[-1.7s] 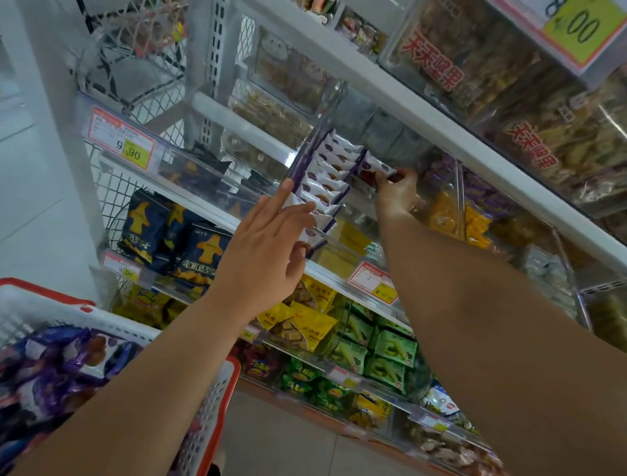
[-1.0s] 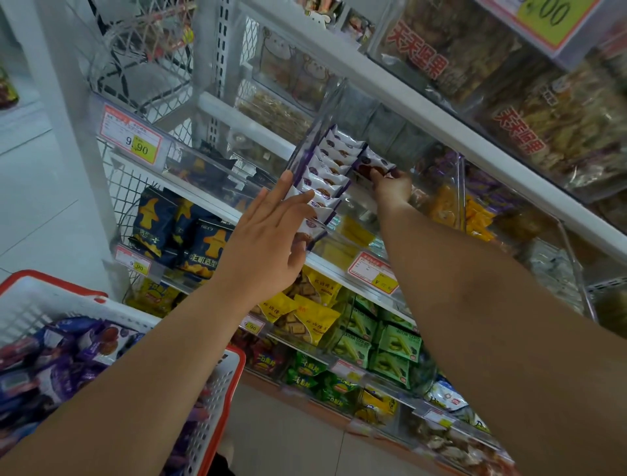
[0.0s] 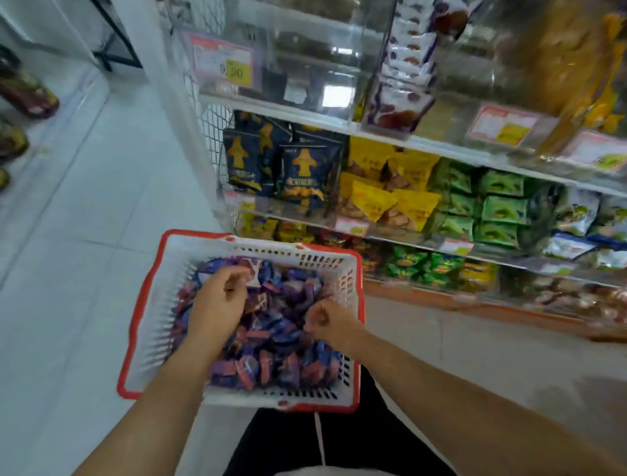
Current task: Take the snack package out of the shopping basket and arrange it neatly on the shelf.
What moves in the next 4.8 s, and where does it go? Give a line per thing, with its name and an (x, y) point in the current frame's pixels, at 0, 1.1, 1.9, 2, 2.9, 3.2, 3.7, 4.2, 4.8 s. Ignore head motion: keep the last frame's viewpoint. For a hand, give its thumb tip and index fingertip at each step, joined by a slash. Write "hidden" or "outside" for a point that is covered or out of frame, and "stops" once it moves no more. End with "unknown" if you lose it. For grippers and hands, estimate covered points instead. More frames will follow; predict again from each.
purple and white snack packet: (250, 272) (248, 285) (326, 234) (347, 224) outside (467, 8) (460, 15) (458, 17) (468, 5)
left hand: (247, 277)/(254, 272) (210, 297)/(214, 289) (318, 238)/(309, 219) (339, 229)/(332, 207) (419, 106)/(409, 25) (401, 113)/(403, 36) (401, 114)/(402, 40) (398, 119)/(402, 50) (396, 124)/(400, 81)
right hand: (304, 326)/(308, 318) (247, 288)/(242, 275) (329, 233)/(333, 215) (348, 224)/(355, 206) (485, 1)/(499, 10) (467, 7)/(477, 12) (459, 20)/(464, 20) (459, 27)/(478, 17) (437, 96)/(453, 69)

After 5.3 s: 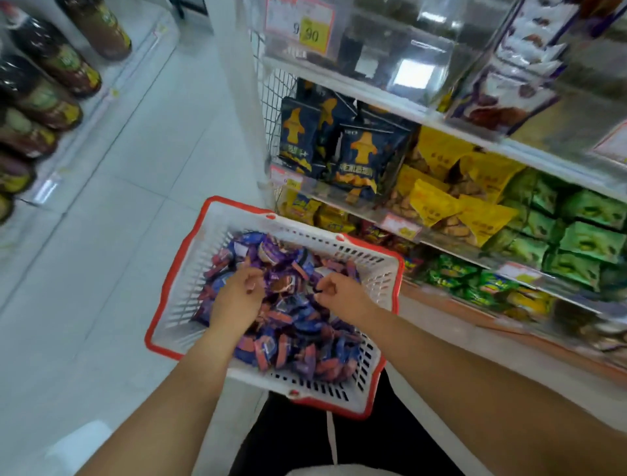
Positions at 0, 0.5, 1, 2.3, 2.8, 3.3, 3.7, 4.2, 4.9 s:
purple and white snack packet: (284, 284) (270, 279) (289, 262) outside outside (610, 3) stops
left hand: (260, 284)/(263, 276) (252, 298)/(254, 291) (277, 284)/(268, 259) (536, 100)/(563, 20) (529, 106)/(553, 16) (527, 107)/(549, 19) (527, 110)/(553, 19) (535, 114)/(564, 11) (302, 252)/(308, 241)
right hand: (314, 296)/(318, 294) (278, 286)/(271, 264) (293, 260)/(299, 251) outside (599, 26)/outside (584, 23)/outside (585, 25)/outside (604, 20)/outside (364, 252)/(356, 238)

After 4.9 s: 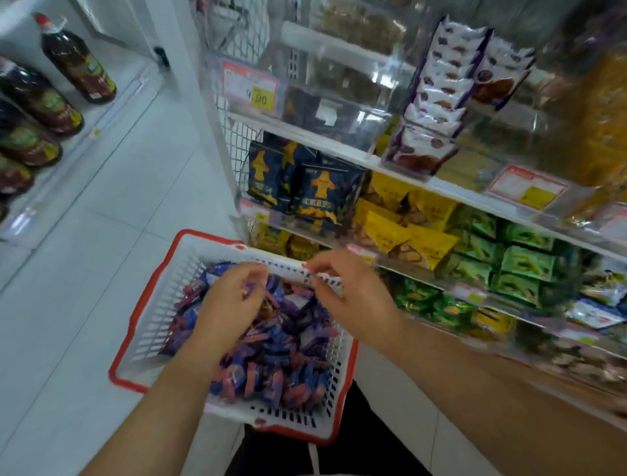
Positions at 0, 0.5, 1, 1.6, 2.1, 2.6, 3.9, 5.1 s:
purple and white snack packet: hidden (231, 309) (239, 303) (321, 252) (497, 134) (519, 68) (496, 93) (497, 92)
left hand: (264, 278)/(270, 268) (229, 316)/(226, 293) (242, 309)/(238, 293) (311, 252)/(309, 231) (464, 144)/(455, 108) (449, 140)/(441, 89) (438, 151)/(441, 93) (213, 288)/(213, 280)
right hand: (313, 276)/(307, 263) (263, 332)/(265, 329) (289, 322)/(289, 319) (327, 256)/(335, 240) (487, 150)/(530, 118) (513, 70)/(549, 51) (494, 98)/(523, 83) (284, 304)/(281, 294)

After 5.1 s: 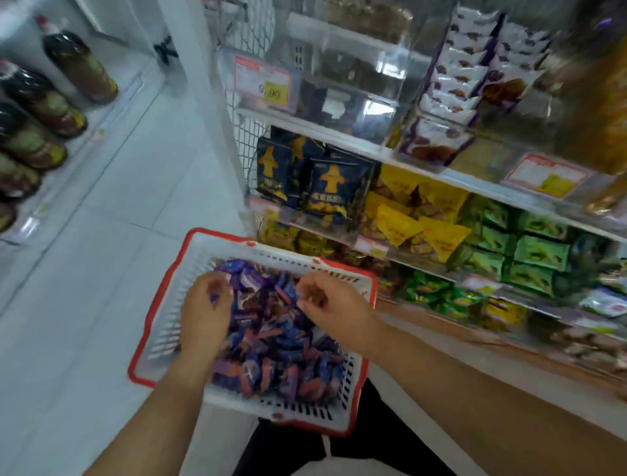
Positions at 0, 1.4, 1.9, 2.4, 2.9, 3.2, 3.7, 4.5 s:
purple and white snack packet: (252, 280) (260, 283) (340, 254) (484, 172) (524, 74) (502, 97) (501, 97) (515, 91)
left hand: (227, 285)/(227, 277) (267, 295)/(257, 275) (336, 260)/(330, 225) (470, 177)/(471, 150) (448, 153)/(459, 121) (438, 152)/(461, 116) (444, 159)/(462, 113) (455, 162)/(463, 114)
right hand: (300, 299)/(296, 290) (309, 309)/(313, 304) (358, 261)/(355, 252) (496, 183)/(516, 161) (536, 73)/(551, 72) (501, 100)/(520, 92) (503, 98)/(535, 82) (529, 96)/(562, 63)

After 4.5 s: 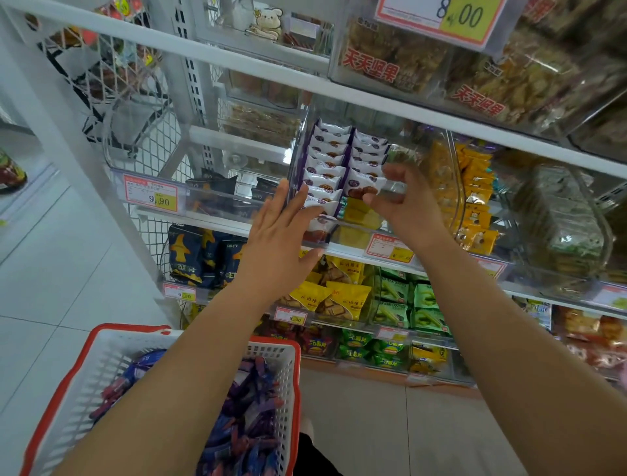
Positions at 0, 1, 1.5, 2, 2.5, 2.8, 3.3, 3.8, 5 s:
purple and white snack packet: hidden (234, 377) (232, 379) (215, 387) (219, 385) (250, 344) (317, 274) (358, 189) (363, 196)
left hand: (321, 245)/(320, 208) (152, 440)/(160, 430) (159, 421)/(165, 410) (204, 390)/(201, 382) (224, 416)/(208, 364) (234, 351)/(232, 335) (319, 299)/(305, 267) (339, 219)/(329, 201) (315, 254)/(321, 215)
right hand: (363, 194)/(380, 170) (224, 385)/(228, 367) (225, 395)/(222, 377) (226, 408)/(221, 404) (224, 384)/(227, 362) (256, 358)/(253, 336) (314, 297)/(313, 282) (371, 201)/(377, 189) (369, 200)/(376, 197)

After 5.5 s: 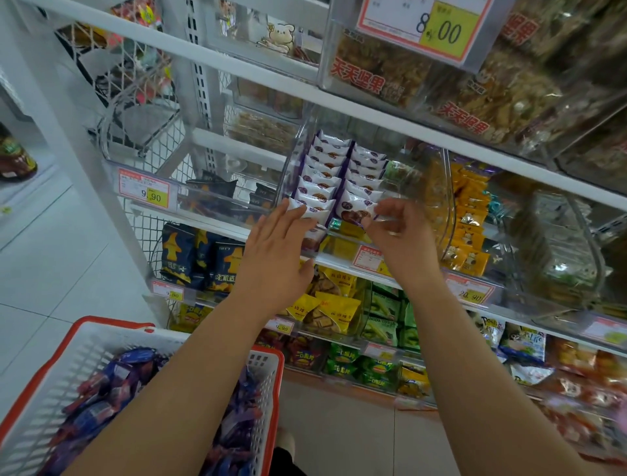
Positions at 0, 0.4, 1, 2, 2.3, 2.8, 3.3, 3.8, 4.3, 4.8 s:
purple and white snack packet: hidden (204, 381) (212, 374) (235, 316) (298, 264) (362, 212) (353, 218) (354, 218) (360, 214) (360, 215)
left hand: (309, 258)/(313, 222) (184, 357)/(190, 347) (135, 429)/(144, 423) (222, 315)/(226, 308) (289, 271)/(284, 258) (314, 260)/(309, 219) (314, 261)/(309, 219) (315, 266)/(316, 222) (356, 271)/(362, 218) (357, 273)/(362, 217)
right hand: (365, 217)/(375, 205) (231, 369)/(233, 367) (211, 375)/(231, 364) (238, 331)/(247, 313) (301, 274)/(311, 256) (359, 217)/(367, 204) (353, 225)/(365, 212) (354, 225)/(366, 216) (358, 225)/(369, 222) (374, 228)/(387, 211)

